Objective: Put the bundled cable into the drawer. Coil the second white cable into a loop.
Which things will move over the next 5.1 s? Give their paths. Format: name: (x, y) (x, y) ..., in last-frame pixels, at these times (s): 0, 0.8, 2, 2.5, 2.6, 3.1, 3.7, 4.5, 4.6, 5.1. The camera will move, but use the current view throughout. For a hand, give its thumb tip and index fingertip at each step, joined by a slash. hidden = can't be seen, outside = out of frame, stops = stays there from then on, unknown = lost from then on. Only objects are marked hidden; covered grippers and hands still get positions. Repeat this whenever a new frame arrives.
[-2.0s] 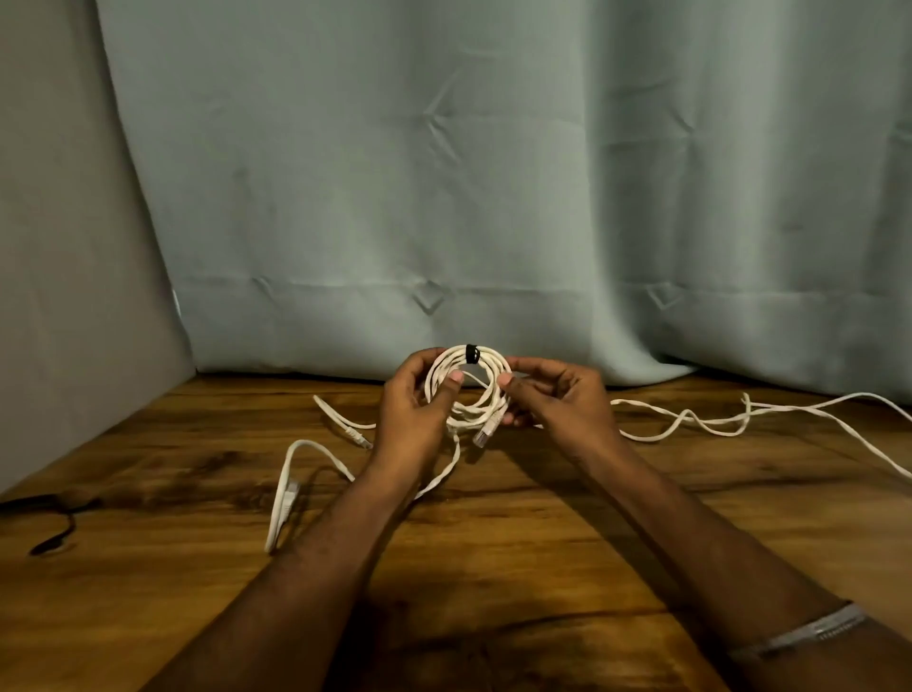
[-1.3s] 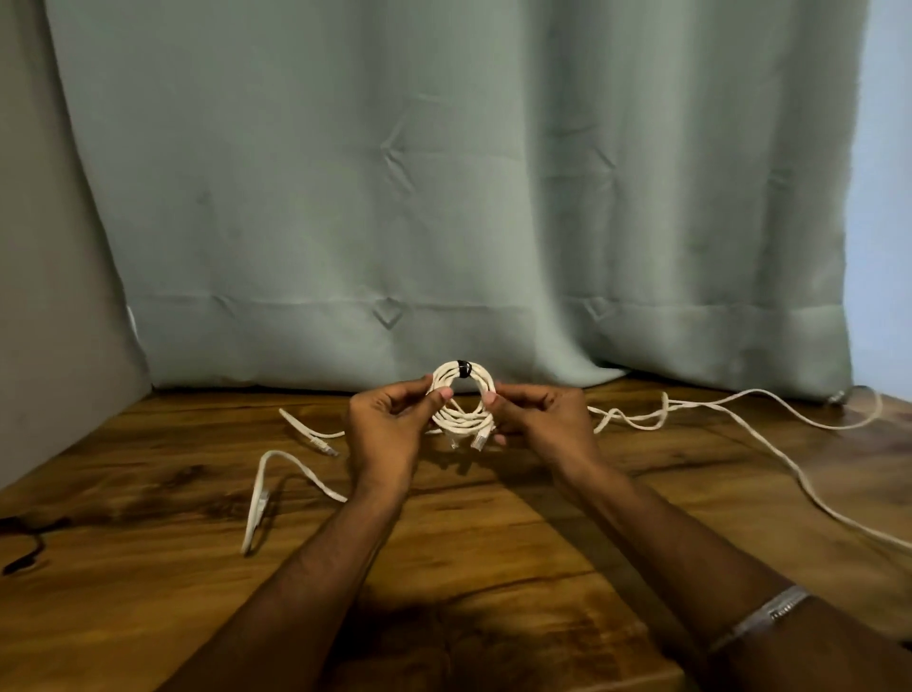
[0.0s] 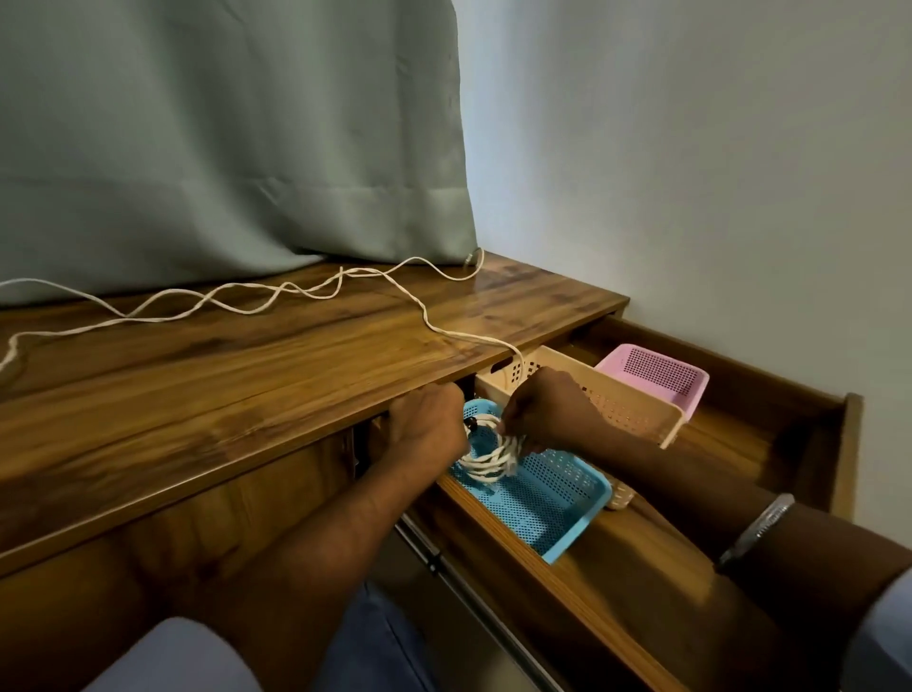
bundled white cable with black tie: (487, 448) (503, 479) hidden hidden hidden hidden hidden hidden hidden hidden
long white cable: (271, 293) (271, 293) outside outside outside outside outside outside outside outside
left hand: (465, 440)/(455, 414) (487, 417)/(477, 414) outside outside outside outside outside outside outside outside
right hand: (504, 426)/(505, 424) (495, 408)/(500, 399) outside outside outside outside outside outside outside outside

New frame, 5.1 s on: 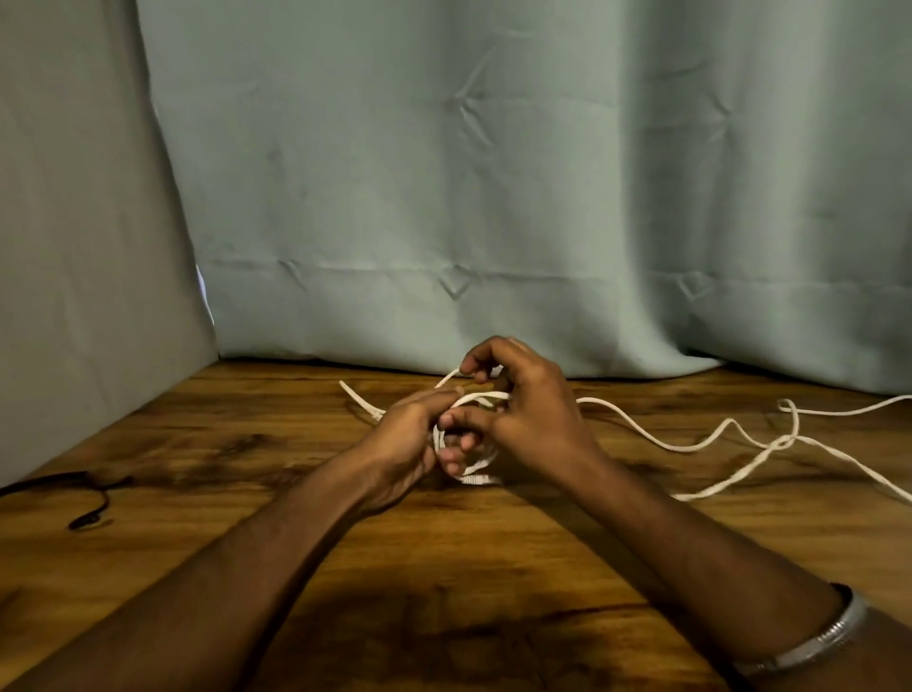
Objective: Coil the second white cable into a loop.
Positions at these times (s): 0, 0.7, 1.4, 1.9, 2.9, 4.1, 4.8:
long white cable: (467, 435) (479, 444) (470, 424) (468, 424) (400, 383) (464, 452) (479, 430)
left hand: (466, 391)/(487, 406) (463, 360)/(453, 402) (450, 354)/(449, 396) (443, 412)/(444, 406) (369, 338)/(381, 358) (464, 360)/(466, 414) (458, 409)/(463, 397)
right hand: (446, 417)/(467, 375) (465, 383)/(459, 367) (475, 378)/(468, 402) (482, 380)/(479, 401) (467, 459)/(448, 423) (458, 395)/(457, 421) (482, 369)/(486, 412)

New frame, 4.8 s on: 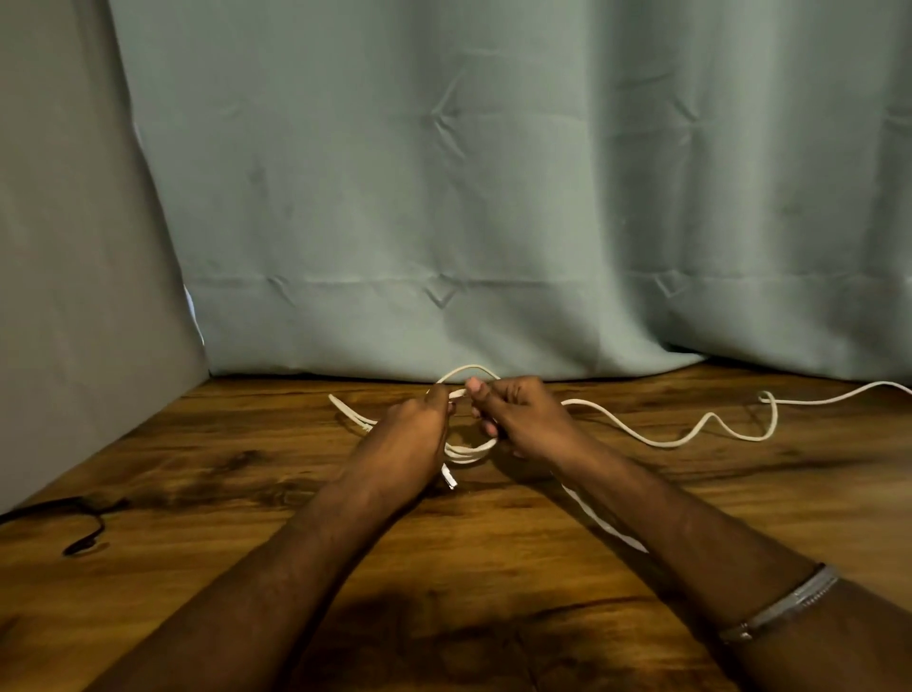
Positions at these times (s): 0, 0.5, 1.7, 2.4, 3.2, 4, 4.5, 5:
long white cable: (467, 435) (458, 428) (360, 388) (425, 426) (464, 441) (377, 381) (390, 389) (442, 438)
left hand: (446, 416)/(451, 403) (452, 383)/(464, 411) (316, 347)/(339, 372) (431, 396)/(448, 412) (465, 378)/(462, 406) (349, 343)/(356, 360) (365, 351)/(381, 374) (449, 389)/(458, 411)
right hand: (468, 375)/(473, 417) (473, 381)/(475, 410) (476, 412)/(459, 398) (451, 420)/(439, 406) (465, 383)/(458, 384) (477, 442)/(446, 400) (460, 419)/(428, 413) (438, 419)/(441, 385)

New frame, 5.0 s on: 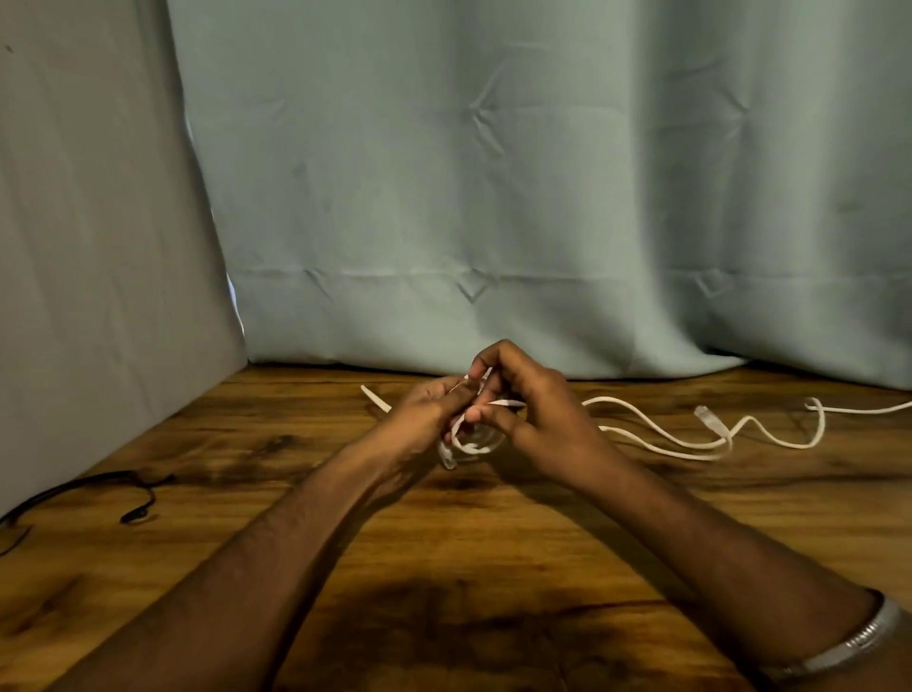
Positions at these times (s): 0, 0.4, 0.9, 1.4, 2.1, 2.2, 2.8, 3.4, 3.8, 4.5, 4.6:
long white cable: (473, 431) (484, 418) (487, 409) (481, 415) (406, 370) (393, 367) (450, 402) (481, 433) (477, 416) (483, 419) (476, 416)
left hand: (481, 383)/(490, 404) (480, 363)/(503, 398) (480, 396)/(493, 392) (472, 365)/(493, 409) (379, 335)/(385, 353) (370, 330)/(374, 350) (447, 364)/(457, 400) (483, 359)/(478, 412) (458, 349)/(460, 400) (465, 387)/(450, 396) (457, 384)/(441, 396)
right hand: (470, 411)/(474, 378) (481, 384)/(499, 369) (500, 386)/(491, 392) (496, 381)/(483, 397) (482, 451)/(476, 424) (485, 441)/(490, 442) (471, 415)/(455, 416) (484, 380)/(474, 410) (478, 389)/(452, 407) (491, 390)/(493, 430) (489, 396)/(504, 443)

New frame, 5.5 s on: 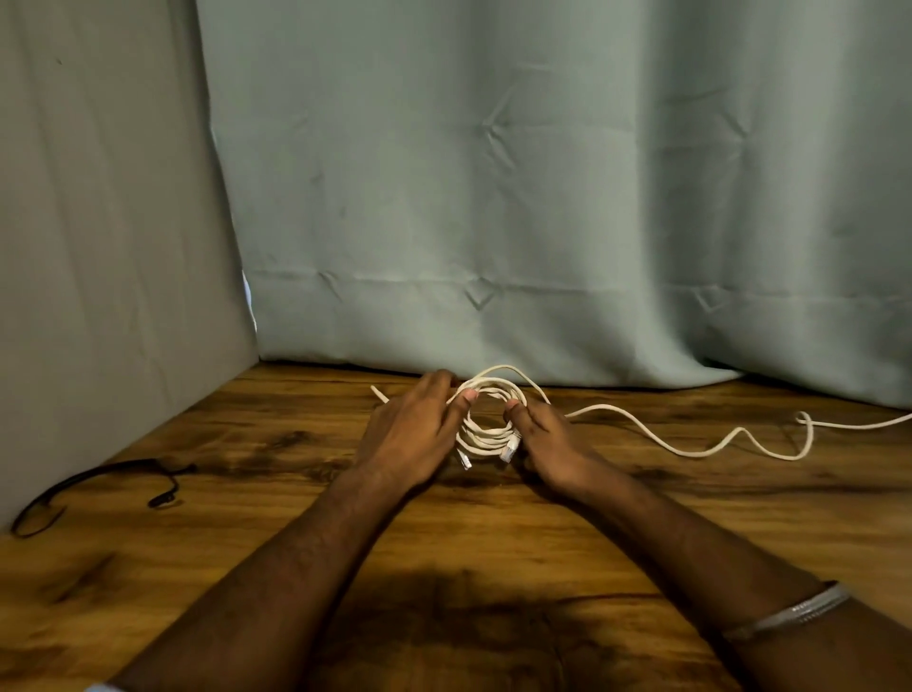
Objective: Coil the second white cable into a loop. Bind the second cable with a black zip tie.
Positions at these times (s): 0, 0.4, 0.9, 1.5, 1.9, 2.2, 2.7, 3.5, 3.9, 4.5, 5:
long white cable: (489, 418) (484, 422) (492, 418) (490, 418) (487, 418) (488, 417) (489, 416) (488, 419) (488, 413) (486, 409) (476, 403)
black zip tie: (121, 467) (121, 467) (170, 469) (153, 427) (196, 416) (344, 447) (357, 492) (454, 472) (483, 449) (497, 490) (482, 467)
left hand: (474, 389)/(460, 394) (415, 425)/(411, 429) (141, 477)/(181, 458) (212, 387)/(220, 374) (206, 348)/(210, 337) (361, 378)/(365, 368) (357, 431)/(383, 412) (482, 442)/(491, 427) (491, 428)/(502, 435) (480, 403)/(486, 403) (471, 378)/(475, 405)
right hand: (505, 395)/(499, 426) (500, 395)/(500, 437) (515, 397)/(509, 434) (509, 395)/(504, 426) (508, 396)/(502, 426) (508, 395)/(507, 434) (508, 393)/(508, 428) (507, 397)/(501, 423) (505, 392)/(507, 427) (504, 398)/(503, 412) (485, 403)/(482, 414)

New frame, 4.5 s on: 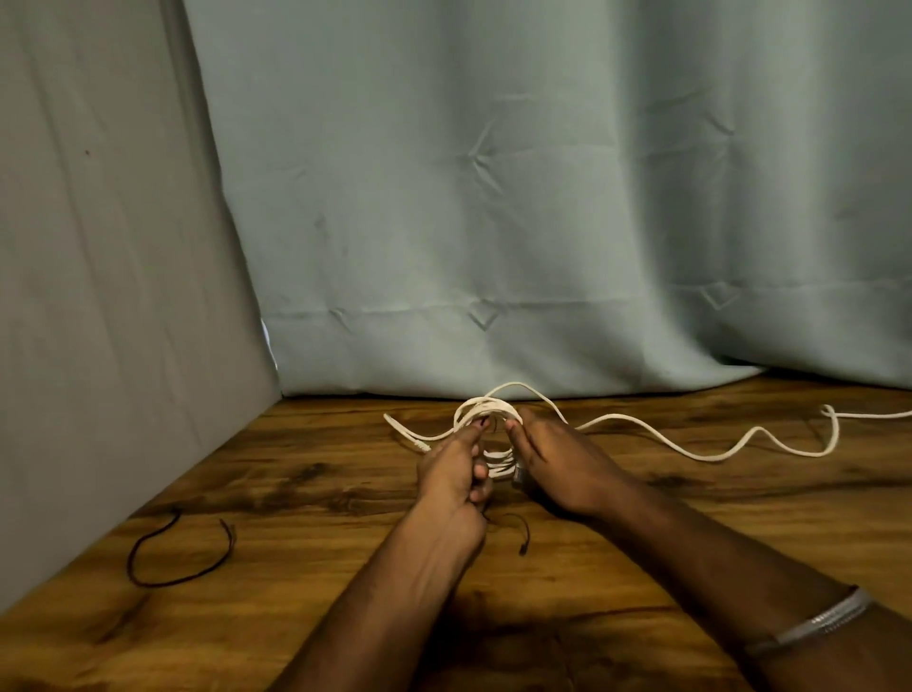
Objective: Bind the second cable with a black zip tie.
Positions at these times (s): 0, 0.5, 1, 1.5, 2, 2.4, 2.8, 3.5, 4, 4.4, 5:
long white cable: (489, 434) (476, 429) (468, 443) (477, 445) (495, 443) (532, 424) (531, 424) (504, 445) (492, 453) stops
black zip tie: (506, 514) (487, 492) (474, 416) (477, 408) (477, 412) (518, 415) (511, 407) (486, 397) (472, 412) stops
left hand: (482, 428)/(488, 428) (470, 405)/(473, 432) (473, 417)/(476, 449) (475, 418)/(488, 435) (477, 412)/(485, 438) (482, 420)/(473, 432) (475, 415)/(461, 411) (452, 393)/(450, 385) (449, 398)/(460, 413) (446, 401)/(460, 422) (465, 404)/(469, 415)
right hand: (504, 421)/(506, 435) (485, 428)/(486, 438) (474, 444)/(471, 412) (479, 446)/(474, 410) (492, 433)/(476, 404) (541, 407)/(539, 383) (543, 405)/(543, 381) (514, 427)/(503, 397) (494, 435)/(482, 407) (495, 433)/(480, 408) (494, 432)/(474, 404)

